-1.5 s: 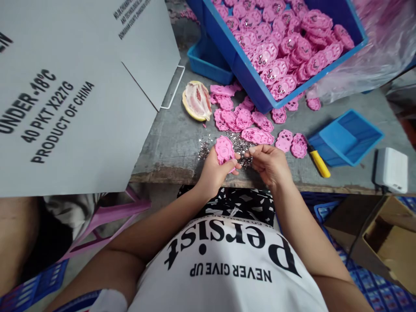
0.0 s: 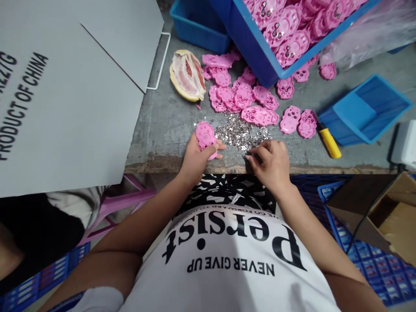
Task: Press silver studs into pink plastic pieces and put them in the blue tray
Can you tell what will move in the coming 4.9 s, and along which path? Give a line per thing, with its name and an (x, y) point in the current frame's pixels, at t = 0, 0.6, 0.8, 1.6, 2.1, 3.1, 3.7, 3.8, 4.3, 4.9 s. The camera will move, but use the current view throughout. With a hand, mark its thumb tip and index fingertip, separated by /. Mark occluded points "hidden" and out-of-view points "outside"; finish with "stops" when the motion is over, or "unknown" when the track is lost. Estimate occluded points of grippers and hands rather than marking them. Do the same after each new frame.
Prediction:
pink plastic piece: (206, 137) (216, 142) (218, 142) (229, 150) (225, 148) (200, 145) (173, 115) (181, 111) (203, 124) (203, 136)
pile of small silver studs: (239, 133) (239, 133) (239, 133) (239, 133) (239, 133) (239, 133) (243, 135) (245, 135) (233, 133) (248, 134)
left hand: (221, 145)/(213, 135) (230, 151)/(223, 140) (233, 152)/(225, 142) (251, 157)/(237, 148) (238, 156)/(228, 146) (206, 153)/(201, 140) (182, 120)/(177, 113) (189, 116)/(186, 109) (206, 127)/(207, 115) (207, 136)/(209, 135)
right hand: (250, 153)/(250, 153) (249, 150)/(247, 151) (250, 148)/(248, 152) (245, 155)/(245, 157) (246, 152)/(245, 152) (222, 114)/(221, 119) (209, 151)/(197, 145) (211, 153)/(199, 146) (244, 147)/(238, 140) (241, 161)/(233, 157)

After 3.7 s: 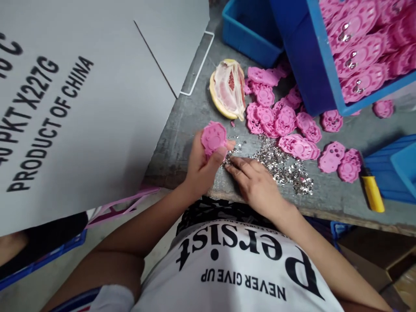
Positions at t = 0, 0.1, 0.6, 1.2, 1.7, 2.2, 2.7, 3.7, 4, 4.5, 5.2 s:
pink plastic piece: (214, 140) (225, 138) (242, 151) (241, 166) (216, 159) (219, 163) (255, 141) (283, 144) (282, 161) (254, 155) (258, 169)
pile of small silver studs: (276, 165) (280, 166) (263, 155) (285, 165) (285, 167) (296, 170) (274, 159) (297, 166) (307, 174) (322, 181) (318, 176)
left hand: (224, 147)/(219, 137) (234, 146)/(231, 136) (246, 156)/(246, 140) (249, 171)/(245, 162) (224, 170)/(218, 148) (225, 177)/(221, 152) (263, 149)/(256, 134) (293, 153)/(282, 136) (293, 172)/(282, 149) (262, 168)/(256, 143) (260, 184)/(269, 157)
right hand: (238, 177)/(226, 167) (241, 180)/(228, 169) (276, 178)/(271, 170) (274, 198)/(267, 192) (242, 190)/(246, 165) (253, 168)/(253, 151) (273, 175)/(274, 158) (274, 182)/(280, 161) (289, 184)/(302, 161) (248, 190)/(259, 162) (277, 195)/(294, 165)

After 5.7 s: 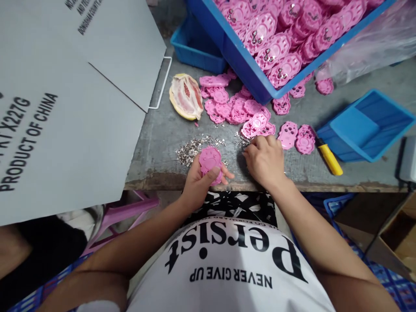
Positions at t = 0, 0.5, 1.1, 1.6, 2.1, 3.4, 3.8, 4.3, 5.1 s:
pink plastic piece: (211, 164) (211, 156) (227, 160) (230, 160) (232, 163) (228, 155) (212, 92) outside hidden
left hand: (220, 167)/(218, 160) (225, 159)/(217, 151) (250, 168)/(237, 156) (248, 172)/(235, 155) (235, 159)/(241, 152) (235, 165)/(228, 141) (221, 97)/(214, 74) outside outside
right hand: (247, 150)/(247, 153) (249, 146)/(246, 153) (243, 163)/(244, 166) (242, 174)/(245, 173) (257, 163)/(259, 169) (252, 165)/(254, 168) (285, 170)/(283, 171) (292, 170)/(288, 170) (299, 156)/(299, 149)

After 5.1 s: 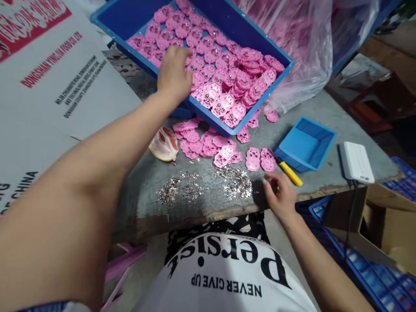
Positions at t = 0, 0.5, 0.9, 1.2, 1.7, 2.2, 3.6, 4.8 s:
pink plastic piece: (253, 159) (252, 158) (218, 217) (205, 216) (204, 217) (199, 197) (204, 204) (207, 205)
left hand: (202, 76)/(197, 56) (203, 187)/(208, 160) (228, 220)/(228, 204) (214, 214)/(212, 206) (212, 213)/(211, 209) (215, 205)/(206, 194) (203, 206)/(208, 186) (207, 207)/(208, 183)
right hand: (263, 178)/(262, 172) (249, 164)/(248, 152) (225, 202)/(227, 207) (237, 193)/(237, 194) (230, 197)/(231, 202) (217, 195)/(222, 196) (214, 205)/(216, 210) (215, 205)/(218, 211)

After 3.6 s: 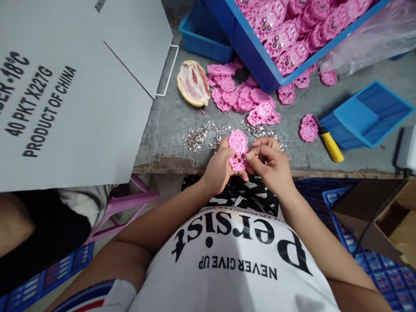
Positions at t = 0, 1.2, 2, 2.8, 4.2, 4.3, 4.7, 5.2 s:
pink plastic piece: (238, 150) (240, 152) (242, 152) (244, 153) (223, 145) (222, 145) (220, 147) (229, 143)
left hand: (240, 150)/(243, 134) (242, 152)/(244, 132) (245, 152)/(246, 135) (248, 154)/(249, 138) (236, 153)/(228, 140) (235, 153)/(228, 140) (232, 155)/(226, 141) (247, 148)/(236, 139)

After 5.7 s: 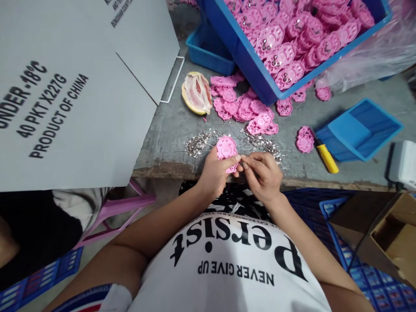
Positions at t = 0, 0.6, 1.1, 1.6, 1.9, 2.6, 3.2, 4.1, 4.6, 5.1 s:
pink plastic piece: (227, 153) (233, 149) (236, 155) (234, 155) (221, 155) (224, 156) (230, 154) (218, 155) (198, 163) (201, 164)
left hand: (246, 157)/(234, 150) (238, 148)/(238, 136) (246, 165)/(239, 136) (241, 162)/(236, 134) (222, 156)/(224, 137) (234, 159)/(231, 146) (240, 146)/(237, 145) (203, 135)/(225, 144) (186, 145)/(210, 156) (188, 148)/(210, 158)
right hand: (246, 165)/(239, 160) (250, 155)/(252, 163) (248, 156)/(249, 163) (250, 157)/(252, 156) (265, 145)/(264, 142) (258, 144)/(258, 149) (256, 149)/(258, 154) (253, 147)/(254, 152) (244, 139)/(241, 140) (233, 133)/(230, 135)

